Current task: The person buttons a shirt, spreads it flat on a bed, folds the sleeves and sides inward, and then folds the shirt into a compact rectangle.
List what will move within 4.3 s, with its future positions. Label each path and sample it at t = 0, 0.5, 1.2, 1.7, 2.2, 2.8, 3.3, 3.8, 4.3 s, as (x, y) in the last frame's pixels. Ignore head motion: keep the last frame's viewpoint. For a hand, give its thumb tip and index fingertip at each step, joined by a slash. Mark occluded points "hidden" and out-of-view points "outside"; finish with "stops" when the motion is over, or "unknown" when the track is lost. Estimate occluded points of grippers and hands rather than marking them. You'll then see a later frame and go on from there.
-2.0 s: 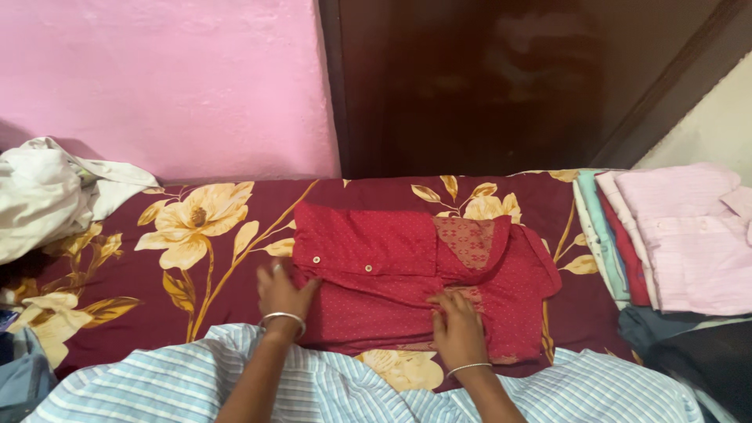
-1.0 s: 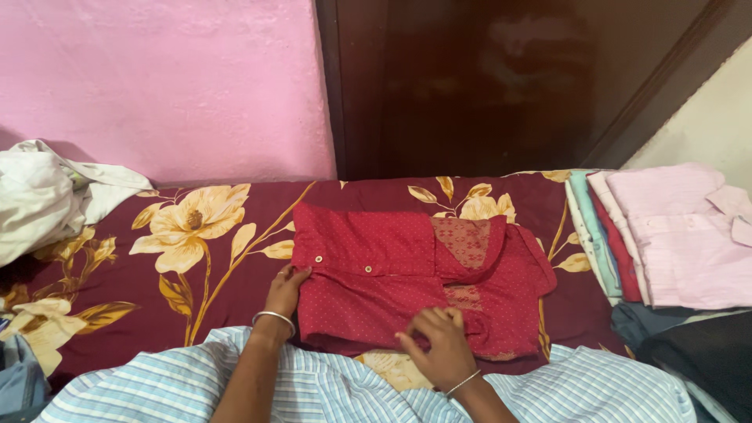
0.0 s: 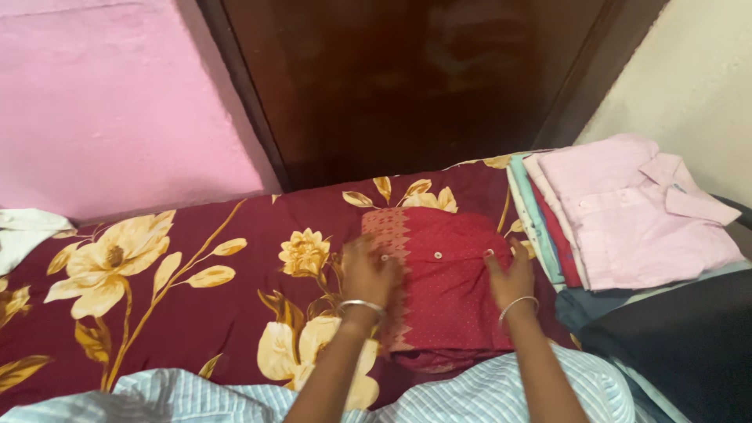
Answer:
red patterned collared shirt: (437, 284) (432, 278) (365, 200) (382, 292) (385, 293) (376, 294) (377, 290) (378, 277) (382, 284)
left hand: (391, 259)/(373, 236) (393, 264)/(403, 267) (415, 237)/(420, 196) (311, 280)/(311, 274) (322, 293)/(318, 298) (331, 270)/(327, 276) (302, 272)/(300, 267) (299, 233)/(306, 236) (318, 272)/(319, 281)
right hand: (484, 259)/(500, 239) (461, 264)/(475, 241) (336, 320)/(331, 310) (431, 268)/(429, 276) (430, 281)/(444, 254) (428, 265)/(454, 226) (430, 241)/(448, 217) (452, 242)/(453, 237) (439, 257)/(437, 230)

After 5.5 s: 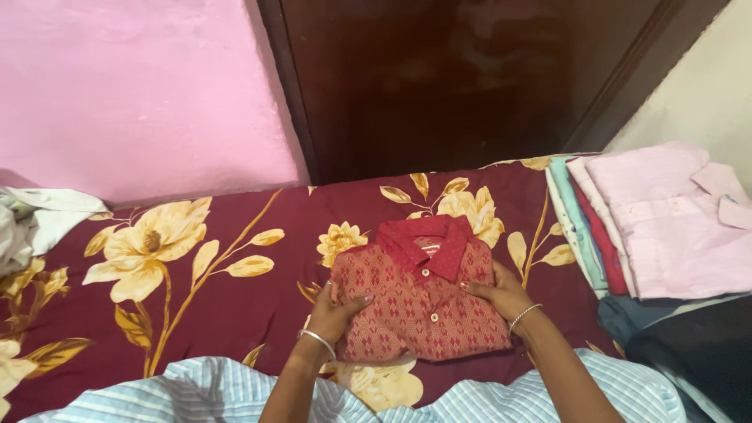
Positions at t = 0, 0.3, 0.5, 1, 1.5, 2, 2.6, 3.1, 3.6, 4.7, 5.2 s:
red patterned collared shirt: (418, 294) (393, 322) stops
left hand: (368, 299)/(359, 276) (343, 317)/(310, 275) (329, 293)/(289, 265) (391, 278)/(378, 286) (364, 271)/(370, 277) (365, 277)/(368, 283) (383, 291)/(373, 280) (378, 289)/(374, 286) (383, 291)/(375, 285) (374, 283)/(371, 273) (369, 279)/(369, 276)
right hand: (462, 286)/(464, 263) (446, 317)/(444, 280) (452, 311)/(480, 260) (434, 290)/(438, 292) (448, 288)/(449, 284) (450, 296)/(453, 287) (437, 298)/(446, 282) (434, 299)/(436, 287) (421, 301)/(423, 290) (444, 268)/(449, 266) (435, 280)/(449, 255)

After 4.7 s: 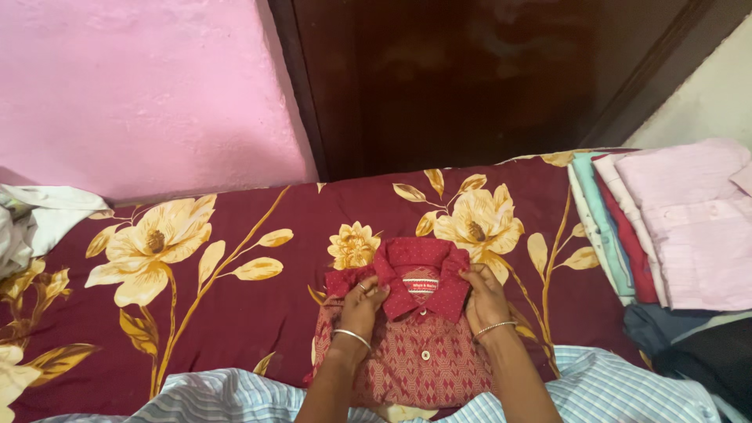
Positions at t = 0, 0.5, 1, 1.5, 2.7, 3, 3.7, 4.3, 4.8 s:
red patterned collared shirt: (409, 329) (407, 330) (407, 325) (405, 329) (406, 321) (406, 307) (389, 285) (390, 295) (390, 295)
left hand: (387, 287)/(383, 275) (381, 282)/(381, 278) (370, 287)/(363, 287) (328, 282)/(321, 278) (356, 342)/(342, 332) (345, 324)/(348, 305) (336, 373)/(305, 305) (309, 309)/(250, 268) (369, 335)/(325, 281)
right hand: (462, 272)/(467, 269) (452, 284)/(466, 258) (461, 322)/(465, 284) (461, 324)/(466, 286) (456, 326)/(480, 324) (458, 299)/(468, 293) (467, 322)/(473, 299) (476, 304)/(495, 280) (449, 316)/(458, 277)

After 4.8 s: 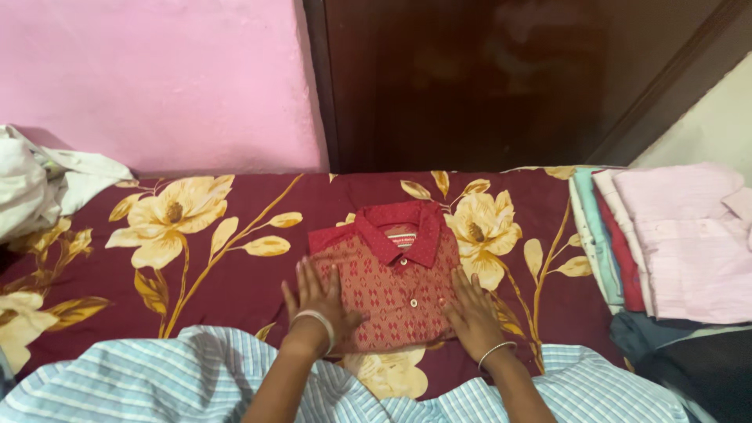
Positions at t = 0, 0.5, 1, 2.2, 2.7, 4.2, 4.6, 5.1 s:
left hand: (371, 312)/(334, 261) (396, 313)/(345, 241) (395, 310)/(347, 241) (395, 312)/(348, 243) (394, 311)/(347, 244) (394, 315)/(345, 245) stops
right hand: (446, 306)/(456, 271) (445, 306)/(453, 268) (400, 259)/(425, 226) (445, 230)/(443, 225) (448, 220)/(445, 218) (462, 254)/(461, 261) (447, 252)/(452, 246) (409, 278)/(426, 241)

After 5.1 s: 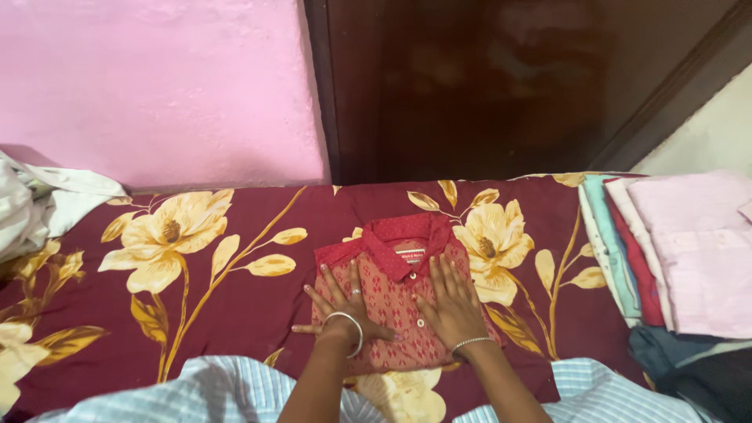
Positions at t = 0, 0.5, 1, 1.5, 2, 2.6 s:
left hand: (402, 343)/(351, 262) (385, 346)/(352, 273) (386, 351)/(349, 275) (386, 348)/(353, 273) (386, 347)/(349, 274) (334, 308)/(303, 292)
right hand: (419, 299)/(436, 258) (440, 338)/(473, 297) (413, 337)/(435, 289) (386, 351)/(387, 306) (382, 357)/(383, 312) (439, 329)/(470, 293)

